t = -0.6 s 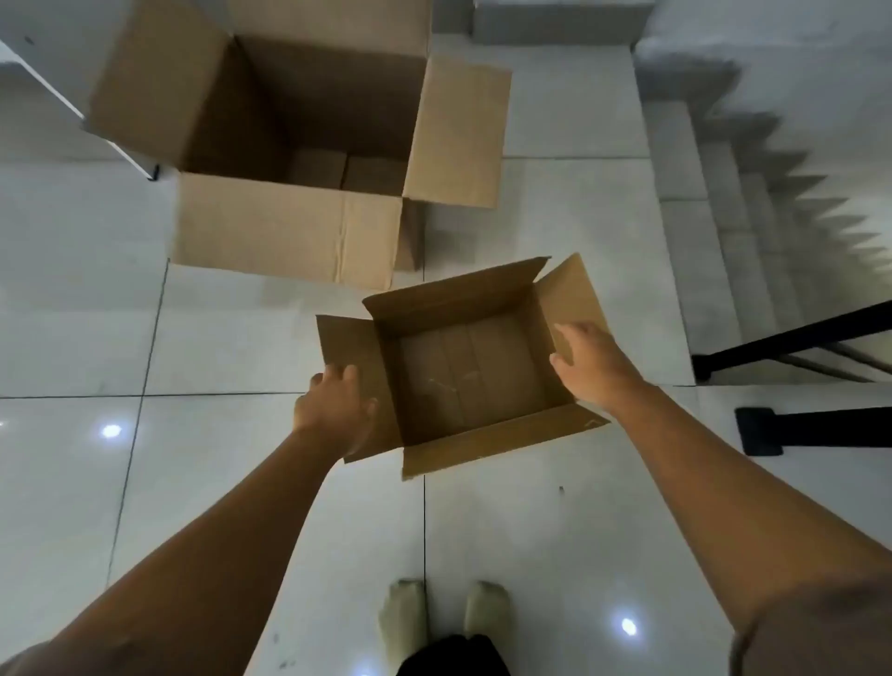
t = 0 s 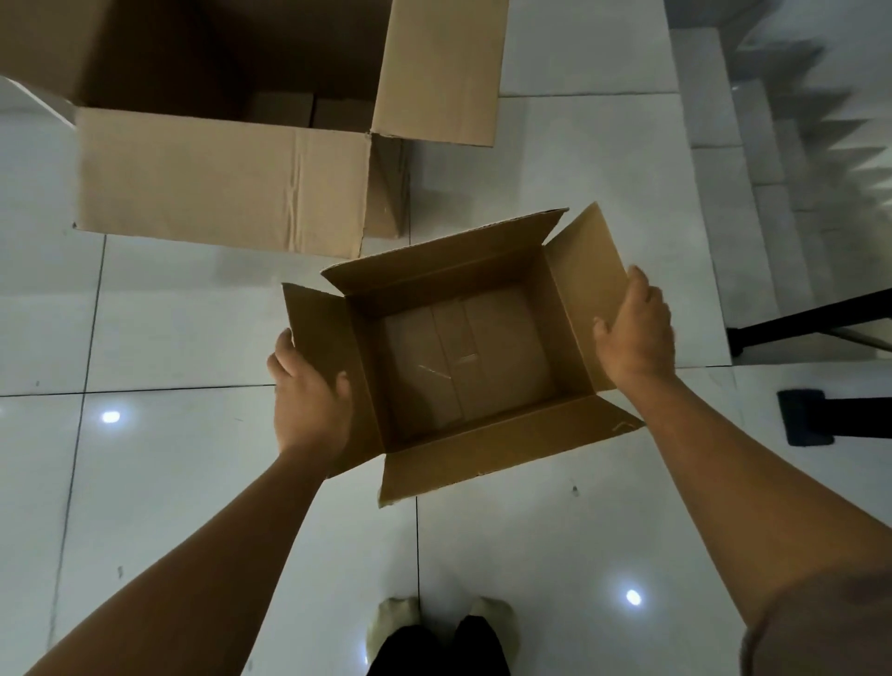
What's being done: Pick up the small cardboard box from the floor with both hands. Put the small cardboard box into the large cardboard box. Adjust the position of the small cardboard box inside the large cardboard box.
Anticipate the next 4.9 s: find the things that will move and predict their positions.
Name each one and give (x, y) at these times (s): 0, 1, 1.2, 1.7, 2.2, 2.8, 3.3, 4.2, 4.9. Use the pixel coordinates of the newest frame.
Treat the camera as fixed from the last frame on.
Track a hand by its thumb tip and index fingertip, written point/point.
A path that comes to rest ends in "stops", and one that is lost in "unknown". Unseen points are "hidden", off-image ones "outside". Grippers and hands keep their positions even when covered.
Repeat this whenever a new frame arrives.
small cardboard box: (467, 355) (572, 320) (635, 198) outside outside outside (241, 35) (235, 40) outside
large cardboard box: (258, 98) (258, 98) (258, 98) (258, 98) (258, 98) (258, 98) (258, 98) (295, 98) (249, 13)
left hand: (343, 374)/(291, 335) (333, 264)/(321, 276) (232, 74)/(248, 126) unknown
right hand: (600, 316)/(635, 267) (860, 276)/(847, 293) outside outside outside outside (379, 51)/(391, 61) (293, 126)/(361, 115) (246, 24)/(307, 17)

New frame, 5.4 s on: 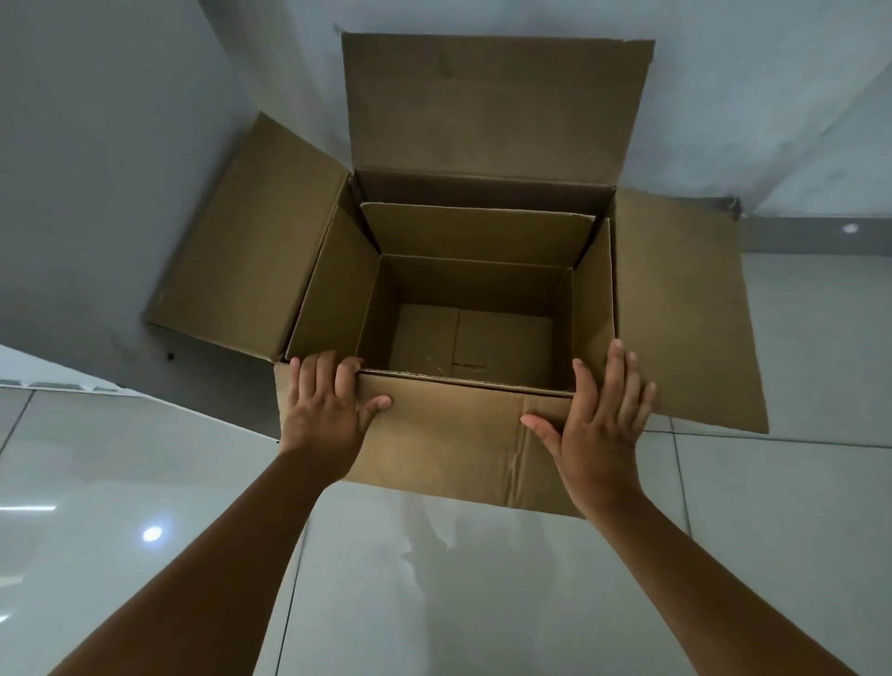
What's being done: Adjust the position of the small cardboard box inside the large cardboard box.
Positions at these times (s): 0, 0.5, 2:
small cardboard box: (467, 307) (428, 277) (387, 236)
left hand: (387, 385)/(351, 387) (322, 351)/(272, 326) (322, 318)/(249, 280)
right hand: (529, 400)/(585, 369) (510, 356)/(563, 323) (441, 311)/(492, 287)

